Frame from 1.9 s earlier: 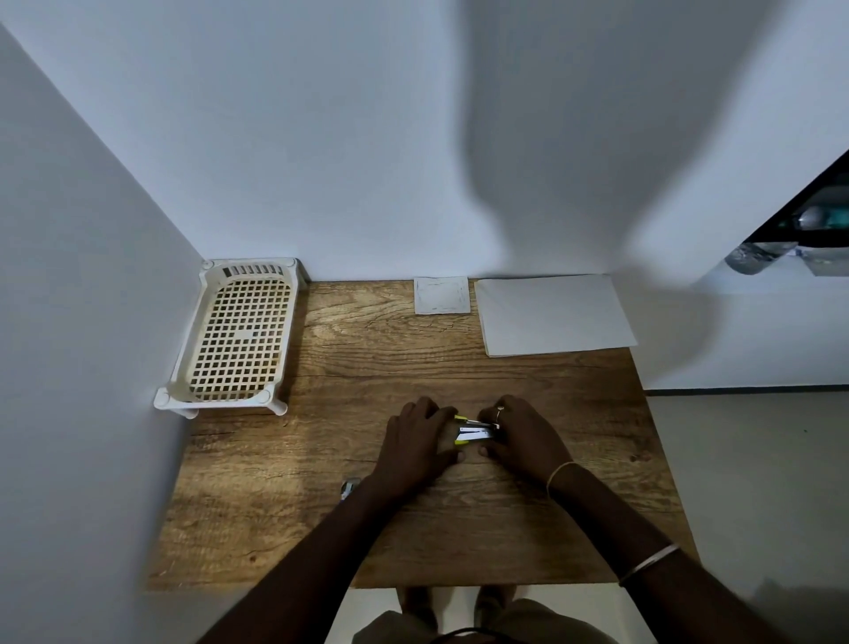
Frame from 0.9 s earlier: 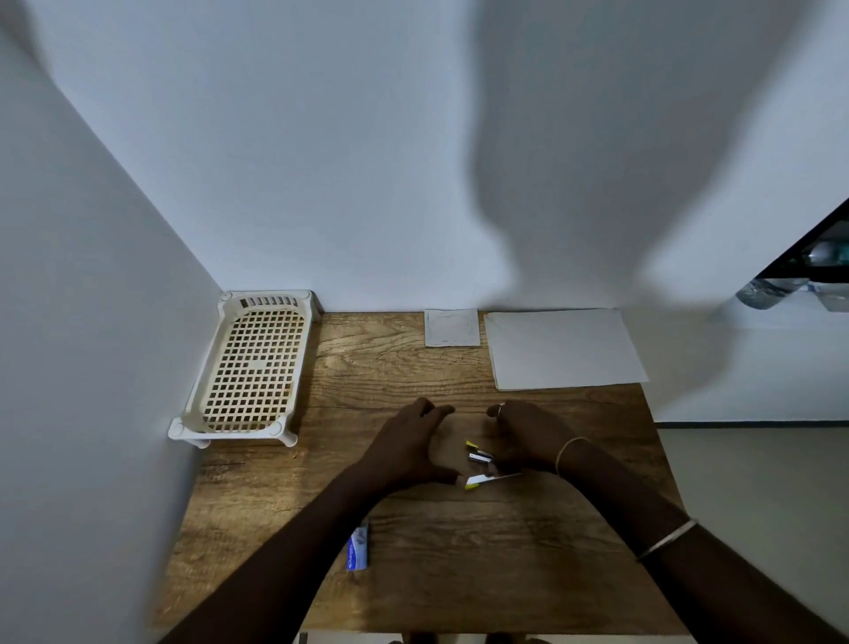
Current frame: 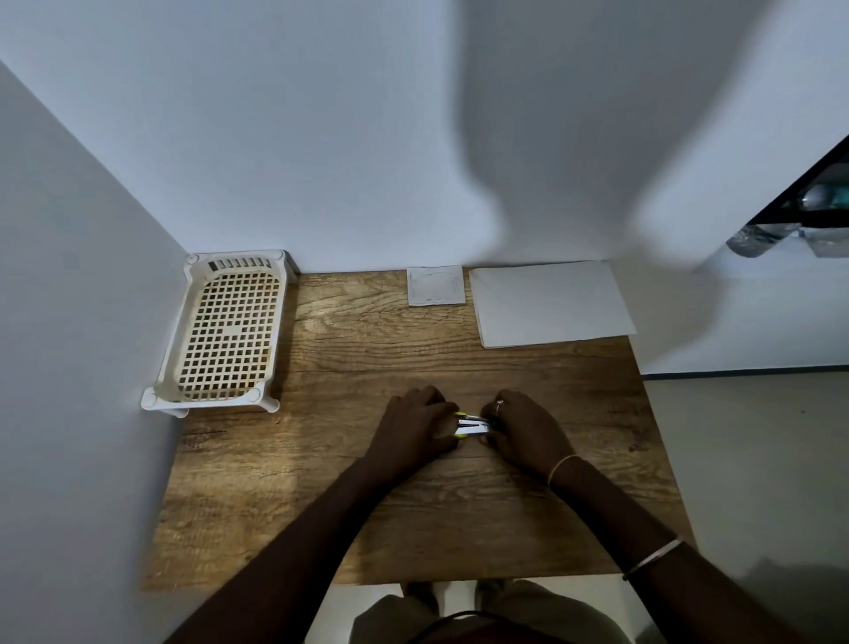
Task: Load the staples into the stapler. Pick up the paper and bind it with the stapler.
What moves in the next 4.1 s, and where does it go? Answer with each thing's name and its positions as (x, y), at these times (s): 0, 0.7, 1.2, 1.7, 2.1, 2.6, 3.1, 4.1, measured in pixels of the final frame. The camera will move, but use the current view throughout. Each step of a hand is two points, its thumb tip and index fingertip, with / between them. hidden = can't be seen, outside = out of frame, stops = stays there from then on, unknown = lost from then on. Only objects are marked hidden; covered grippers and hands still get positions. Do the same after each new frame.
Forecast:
small white paper slip: (435, 285) (435, 285) (435, 285) (435, 285) (435, 285) (435, 285) (434, 282) (439, 361)
left hand: (460, 441)/(457, 409) (462, 448)/(457, 399) (465, 464)/(454, 388) (467, 457)/(454, 384) (447, 353)/(426, 325) (418, 312)/(411, 295) (415, 308)/(425, 296) (416, 402)/(411, 372)
right hand: (483, 435)/(482, 421) (483, 438)/(482, 414) (480, 453)/(480, 400) (478, 440)/(479, 384) (454, 355)/(471, 318) (436, 319)/(460, 289) (436, 309)/(459, 285) (458, 384)/(463, 363)

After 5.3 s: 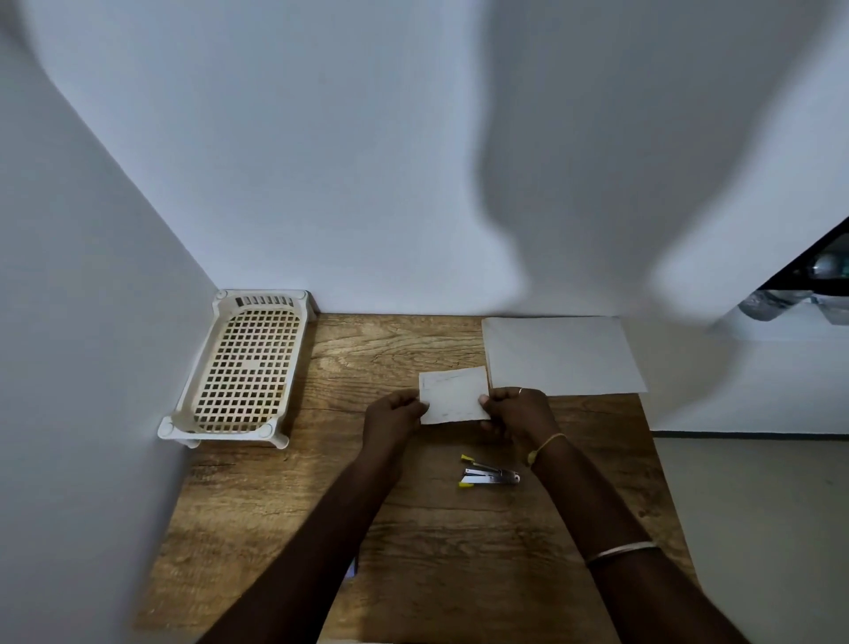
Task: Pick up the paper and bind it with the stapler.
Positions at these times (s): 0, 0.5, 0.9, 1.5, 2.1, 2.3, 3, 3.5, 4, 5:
small metal stapler with yellow tips: (487, 474) (487, 474) (487, 474) (476, 470) (449, 396) (445, 388) (436, 370) (436, 378) (439, 384) (444, 385)
small white paper slip: (454, 396) (458, 327) (453, 319) (446, 329) (447, 321) (451, 320) (449, 318) (447, 326) (450, 331) (456, 331)
left hand: (427, 405)/(424, 394) (433, 340)/(435, 340) (425, 337)/(427, 334) (421, 345)/(421, 344) (423, 344)/(418, 342) (425, 342)/(421, 340) (423, 342)/(420, 341) (421, 348)/(417, 346) (434, 341)/(430, 341) (429, 347)/(431, 350)
right hand: (479, 401)/(483, 400) (493, 339)/(495, 338) (501, 370)/(497, 372) (479, 478)/(474, 454) (447, 389)/(438, 385) (444, 378)/(432, 377) (435, 357)/(425, 367) (435, 371)/(426, 375) (435, 372)/(426, 380) (444, 372)/(433, 386)

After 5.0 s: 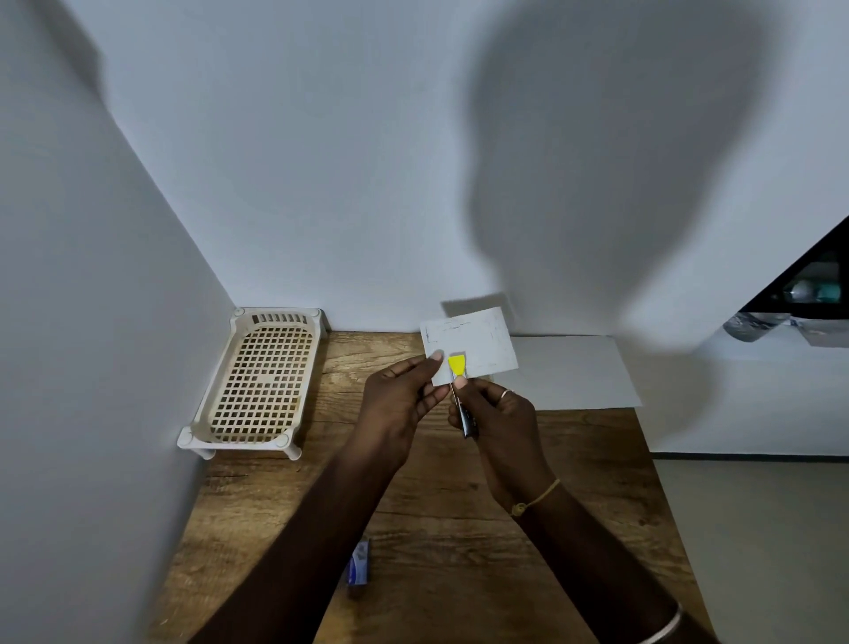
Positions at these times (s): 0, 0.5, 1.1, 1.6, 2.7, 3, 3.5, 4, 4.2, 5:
small metal stapler with yellow tips: (460, 392) (459, 391) (459, 389) (454, 392) (447, 400) (450, 407) (461, 415) (470, 435) (472, 422) (465, 405)
small white paper slip: (468, 345) (464, 345) (464, 346) (460, 344) (459, 350) (464, 355) (474, 358) (477, 377) (487, 368) (472, 353)
left hand: (444, 359)/(446, 362) (444, 364)/(444, 364) (444, 359)/(443, 361) (440, 360)/(441, 359) (444, 364)/(441, 370) (447, 366)/(446, 368) (459, 377)/(453, 372) (465, 396)/(464, 392) (461, 382)/(465, 388) (453, 372)/(451, 381)
right hand: (458, 381)/(449, 394) (456, 380)/(445, 394) (457, 378)/(446, 394) (452, 383)/(439, 394) (444, 390)/(432, 396) (444, 397)/(435, 403) (451, 400)/(447, 405) (462, 425)/(455, 429) (465, 414)/(461, 413) (465, 394)/(453, 399)

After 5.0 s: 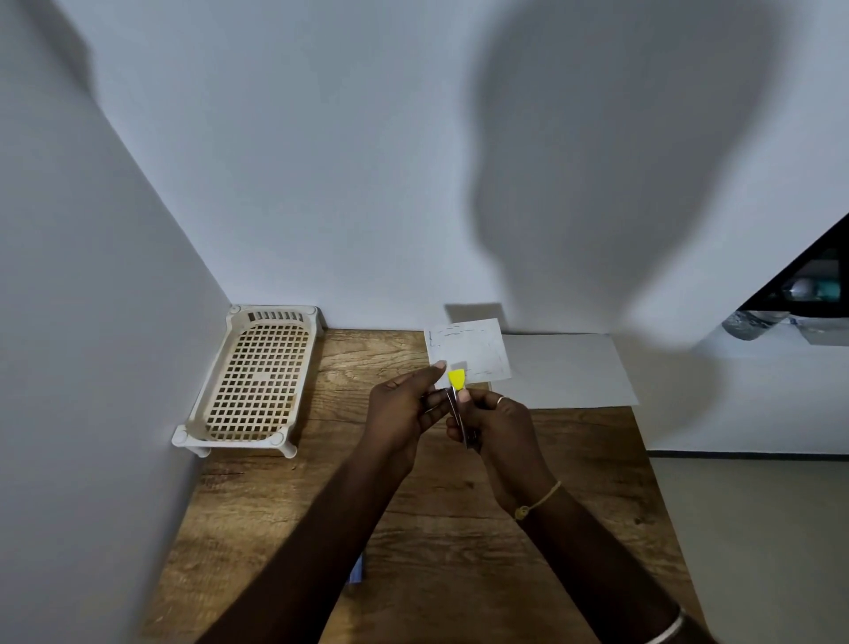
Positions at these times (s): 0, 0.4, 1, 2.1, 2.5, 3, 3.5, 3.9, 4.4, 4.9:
small metal stapler with yellow tips: (459, 404) (459, 405) (459, 413) (492, 488) (491, 487) (499, 490) stops
small white paper slip: (467, 352) (467, 353) (468, 360) (462, 367) (461, 365) (458, 366) (457, 364) (458, 371) (455, 392) (457, 400)
left hand: (448, 371)/(446, 380) (447, 370)/(443, 377) (447, 377)/(444, 382) (436, 381)/(437, 384) (436, 377)/(436, 382) (432, 376)/(432, 379) (437, 383)/(431, 377) (435, 383)/(429, 381) (438, 408)/(430, 406) (438, 414)/(431, 411)
right hand: (459, 393)/(447, 398) (459, 392)/(447, 398) (460, 403)/(452, 402) (500, 501)/(497, 471) (488, 501)/(494, 471) (492, 368)/(487, 371) (479, 379)/(486, 372) (476, 385)/(490, 382) (471, 401)/(482, 401) (473, 409)/(486, 410)

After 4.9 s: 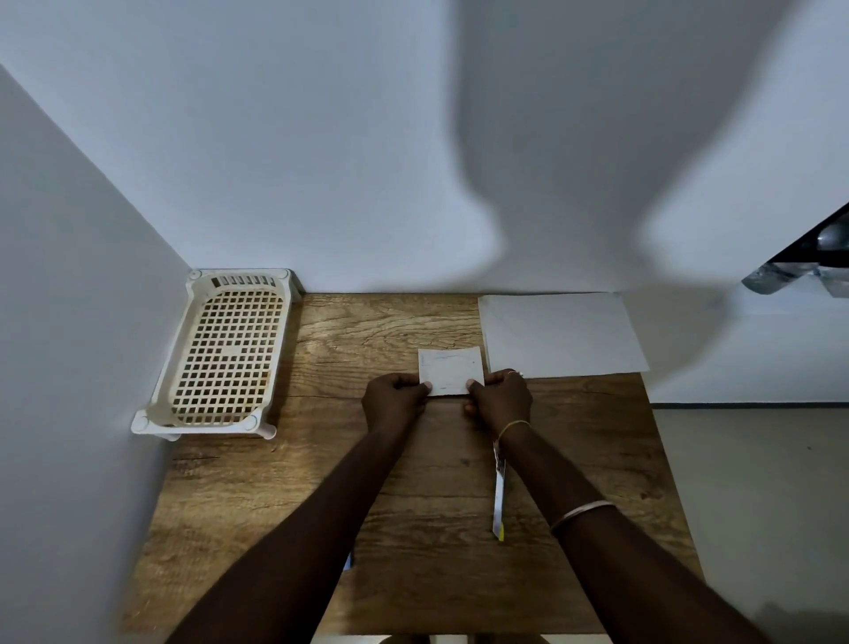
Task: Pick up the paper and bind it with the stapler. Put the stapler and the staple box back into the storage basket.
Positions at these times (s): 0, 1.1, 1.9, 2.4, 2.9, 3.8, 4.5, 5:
small white paper slip: (451, 370) (446, 354) (439, 309) stops
left hand: (430, 387)/(422, 384) (446, 407)/(434, 372) (440, 355)/(427, 323) (416, 347)/(415, 318) (323, 480)/(325, 443) (349, 587)/(332, 521) (350, 577)/(333, 520) (351, 578)/(329, 514)
right hand: (469, 381)/(484, 382) (454, 402)/(456, 368) (447, 354)/(448, 321) (462, 346)/(455, 314) (402, 463)/(397, 436) (340, 538)/(331, 519) (346, 534)/(346, 526) (352, 515)/(344, 500)

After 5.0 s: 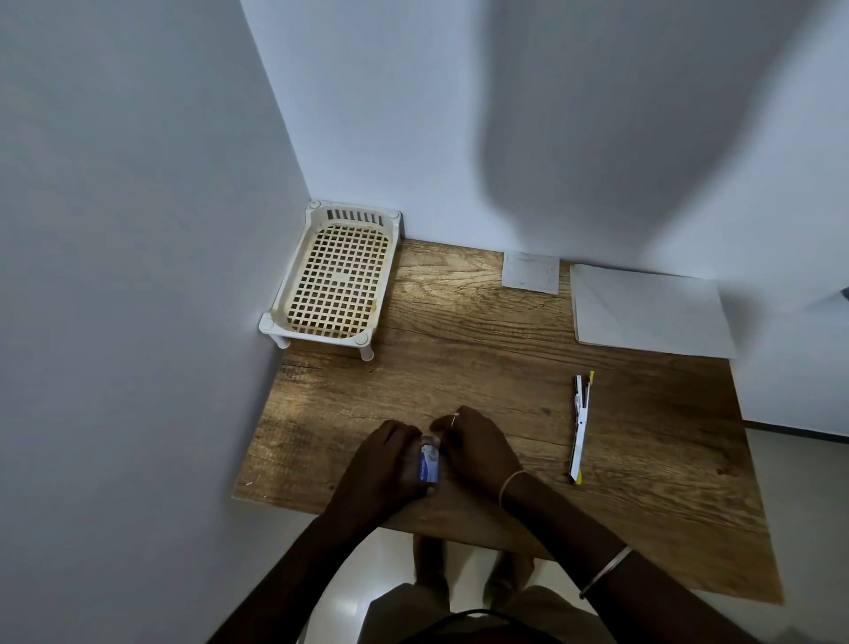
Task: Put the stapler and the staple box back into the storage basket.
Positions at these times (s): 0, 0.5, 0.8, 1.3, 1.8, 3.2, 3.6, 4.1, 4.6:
small metal stapler with yellow tips: (581, 425) (581, 425) (581, 425) (581, 425) (581, 425) (589, 420) (569, 426) (557, 434) (553, 434)
small blue staple box: (428, 462) (430, 463) (431, 462) (430, 462) (435, 461) (451, 454) stops
left hand: (437, 487)/(419, 432) (436, 489)/(421, 439) (434, 491)/(423, 440) (434, 485)/(424, 438) (440, 487)/(427, 428) (570, 471)/(565, 463) (546, 441)/(553, 415) (548, 441)/(558, 410) (547, 447)/(552, 409)
right hand: (440, 436)/(432, 423) (433, 439)/(430, 441) (435, 437)/(433, 442) (449, 443)/(433, 442) (455, 443)/(442, 429) (583, 408)/(584, 397) (580, 434)/(573, 419) (554, 455)/(561, 436) (555, 449)/(557, 427)

